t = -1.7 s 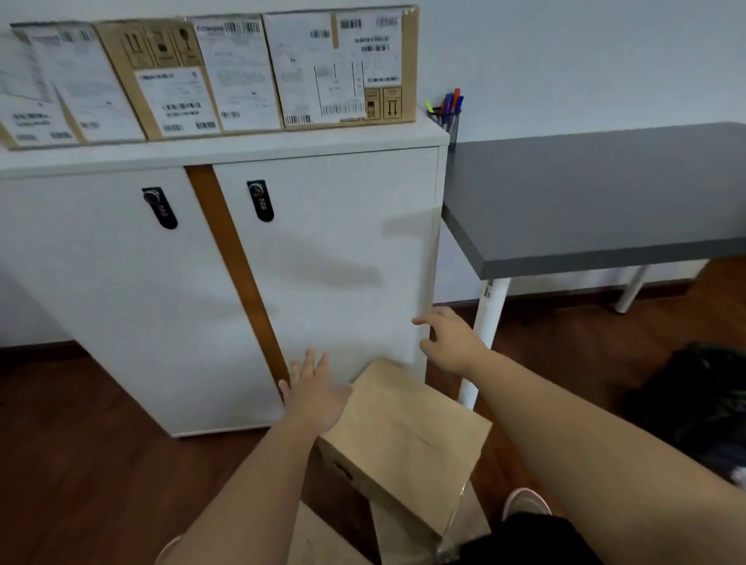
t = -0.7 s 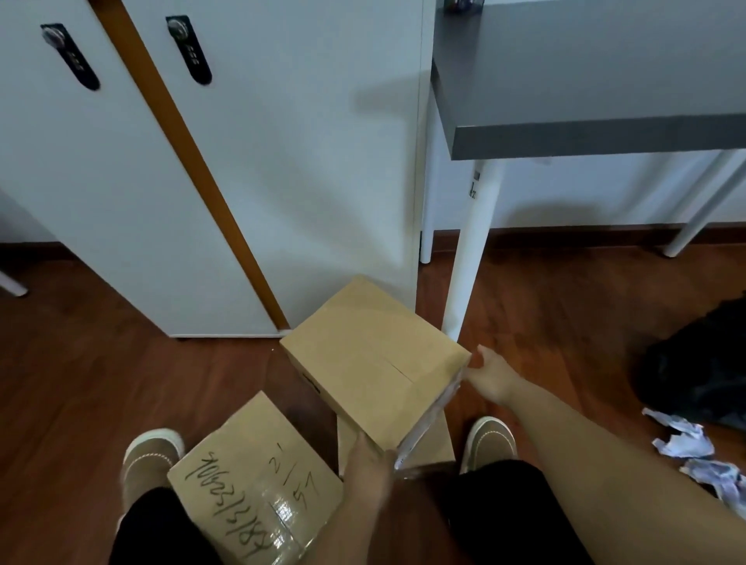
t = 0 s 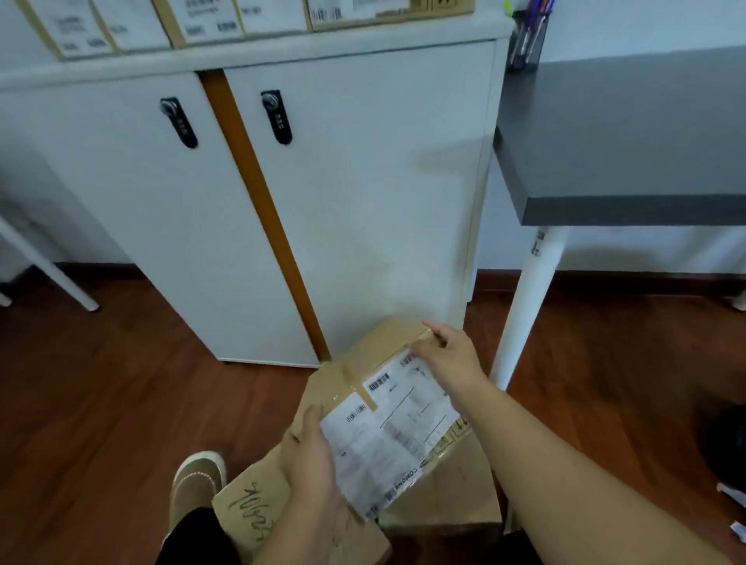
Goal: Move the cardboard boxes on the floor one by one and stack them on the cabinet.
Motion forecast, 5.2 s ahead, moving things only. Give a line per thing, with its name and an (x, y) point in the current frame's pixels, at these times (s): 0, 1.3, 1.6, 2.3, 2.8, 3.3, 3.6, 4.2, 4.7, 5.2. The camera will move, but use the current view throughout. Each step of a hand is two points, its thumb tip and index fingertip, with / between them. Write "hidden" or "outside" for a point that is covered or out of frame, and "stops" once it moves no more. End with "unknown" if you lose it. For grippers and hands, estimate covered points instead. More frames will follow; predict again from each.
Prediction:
cardboard box with several shipping labels: (379, 419) outside outside outside outside outside outside outside outside outside
right hand: (411, 343)/(419, 320) outside outside outside outside outside outside outside outside (196, 62)/(203, 30)

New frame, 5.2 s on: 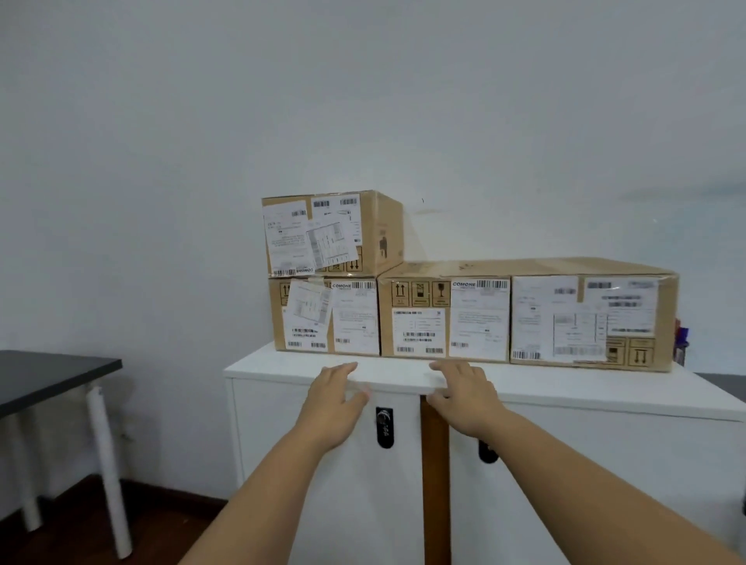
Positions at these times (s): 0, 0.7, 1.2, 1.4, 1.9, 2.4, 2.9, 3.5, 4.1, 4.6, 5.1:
cardboard box with handwriting and one label: hidden outside outside outside outside outside outside (412, 414) (591, 216) (523, 223) (470, 226)
left hand: (364, 388)/(353, 360) outside outside outside outside outside outside (260, 376)/(212, 285) (487, 174)/(456, 175) (457, 197)/(429, 174) (399, 272)/(401, 268)
right hand: (432, 394)/(432, 363) outside outside outside outside outside outside (606, 324)/(602, 315) outside (628, 193)/(636, 158) (540, 245)/(548, 229)

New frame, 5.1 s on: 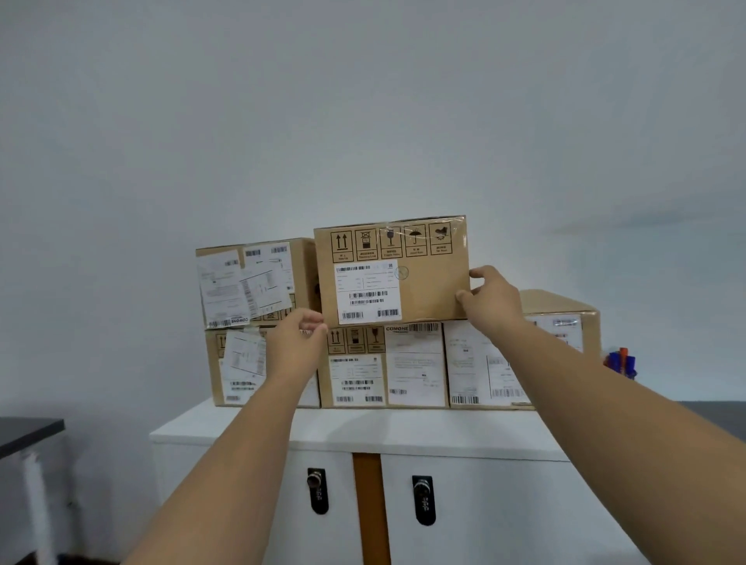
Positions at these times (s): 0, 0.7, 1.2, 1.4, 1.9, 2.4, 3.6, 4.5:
cardboard box with handwriting and one label: (393, 271) (373, 272) stops
left hand: (322, 322)/(323, 318) (333, 337)/(308, 301) (343, 379)/(319, 334) (366, 417)/(346, 369) outside outside outside outside
right hand: (461, 288)/(470, 271) (434, 292)/(445, 282) (451, 328)/(448, 303) (489, 370)/(475, 361) outside outside outside outside

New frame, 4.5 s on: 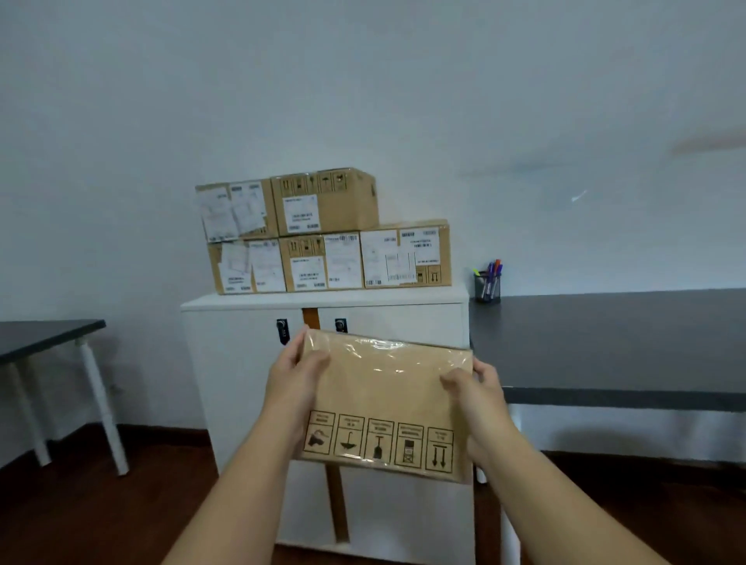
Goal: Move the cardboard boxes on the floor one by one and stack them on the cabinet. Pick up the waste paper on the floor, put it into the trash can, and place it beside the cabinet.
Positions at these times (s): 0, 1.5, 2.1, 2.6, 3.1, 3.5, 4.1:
plain cardboard box with handling symbols: (387, 404) (419, 190) (403, 191) stops
left hand: (321, 350)/(310, 325) (379, 185)/(354, 157) (375, 231)/(369, 207) (371, 228)/(346, 213) (414, 231)/(396, 202) (520, 302)/(527, 285) (668, 414)/(659, 384)
right hand: (448, 373)/(463, 356) (465, 167)/(471, 144) (439, 214)/(444, 195) (432, 223)/(448, 208) (461, 253)/(471, 237) (571, 302)/(580, 293) outside

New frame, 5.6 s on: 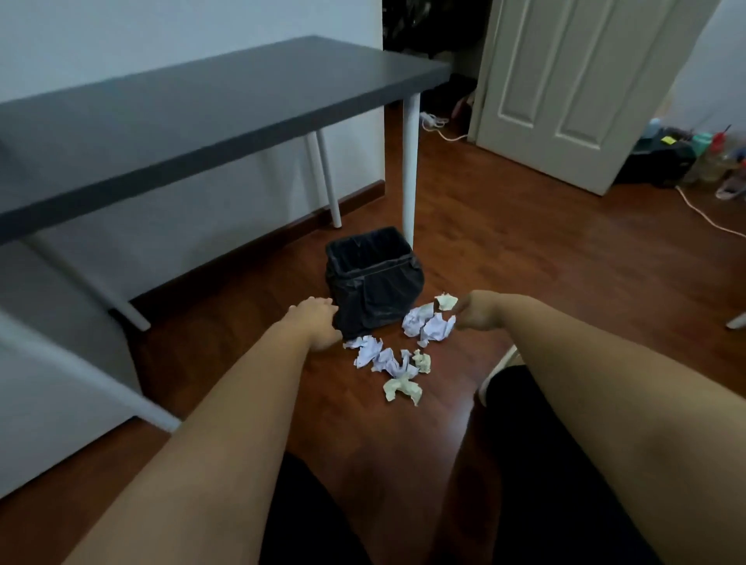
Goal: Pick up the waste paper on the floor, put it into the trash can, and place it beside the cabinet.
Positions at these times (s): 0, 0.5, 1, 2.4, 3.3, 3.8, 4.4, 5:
crumpled white paper: (364, 348) (364, 348) (364, 348) (364, 348) (364, 348) (364, 348) (370, 362) (373, 249)
crumpled white paper: (394, 362) (394, 362) (394, 362) (385, 338) (374, 266) (374, 266) (374, 266) hidden
large crumpled pale yellow paper: (402, 390) (402, 390) (402, 390) (413, 392) (390, 255) (382, 263) stops
small crumpled pale yellow paper: (422, 361) (422, 361) (422, 361) (422, 361) (422, 361) (420, 359) (418, 363) (394, 235)
left hand: (343, 331)/(336, 302) (382, 374)/(380, 352) (380, 371)/(389, 360) (377, 338)/(376, 320) (354, 282)/(352, 270) (369, 351)/(369, 341) (368, 365)/(373, 358) (377, 259)/(381, 244)
right hand: (458, 324)/(460, 322) (453, 360)/(452, 358) (421, 383)/(410, 382) (410, 370)/(400, 360) (403, 240)/(404, 230) (421, 359)/(415, 361) (417, 357)/(411, 354) (394, 234)/(400, 209)

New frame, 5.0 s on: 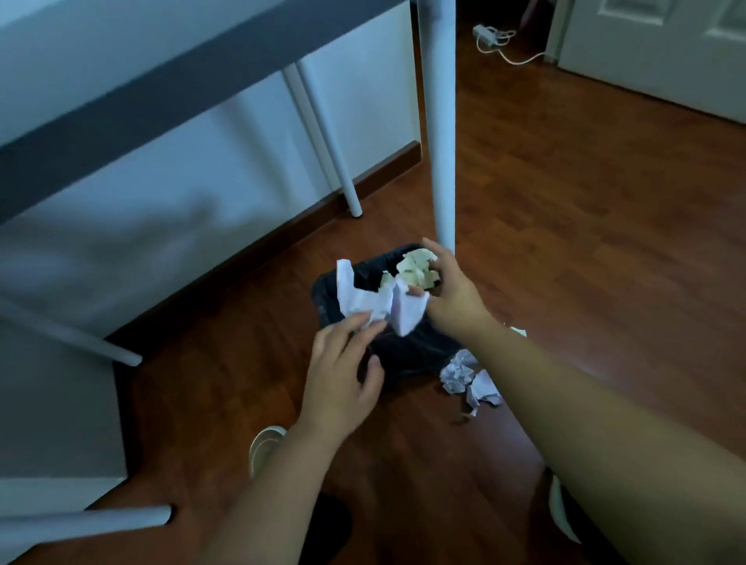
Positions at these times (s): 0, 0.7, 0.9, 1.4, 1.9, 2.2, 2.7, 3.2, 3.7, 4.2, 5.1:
trash can with black liner: (390, 320) (390, 320) (390, 320) (390, 320) (390, 320) (390, 320) (384, 321) (311, 346) stops
crumpled white paper: (379, 301) (370, 319) (370, 319) (370, 319) hidden hidden hidden hidden hidden hidden hidden
small crumpled pale yellow paper: (417, 269) (405, 281) stops
crumpled white paper: (458, 372) (458, 372) (465, 365) (475, 389) (405, 257) (286, 337) stops
crumpled white paper: (484, 391) (484, 391) (491, 382) (538, 382) (479, 244) (290, 299) stops
left hand: (373, 351)/(381, 320) (466, 404)/(472, 383) (469, 406)/(472, 382) (467, 420)/(462, 380) (417, 319)/(397, 263) (370, 355)/(362, 331) (342, 332)/(320, 327) (267, 367)/(257, 359) (357, 339)/(328, 307) (461, 333)/(450, 303) (441, 326)/(443, 310)
right hand: (410, 287)/(420, 239) (532, 383)/(526, 375) (512, 382)/(503, 373) (559, 363)/(550, 345) (503, 235)/(522, 206) (413, 289)/(449, 241) (427, 299)/(438, 289) (355, 340)/(360, 313) (409, 335)/(412, 306) (517, 341)/(518, 323) (515, 361)/(505, 358)

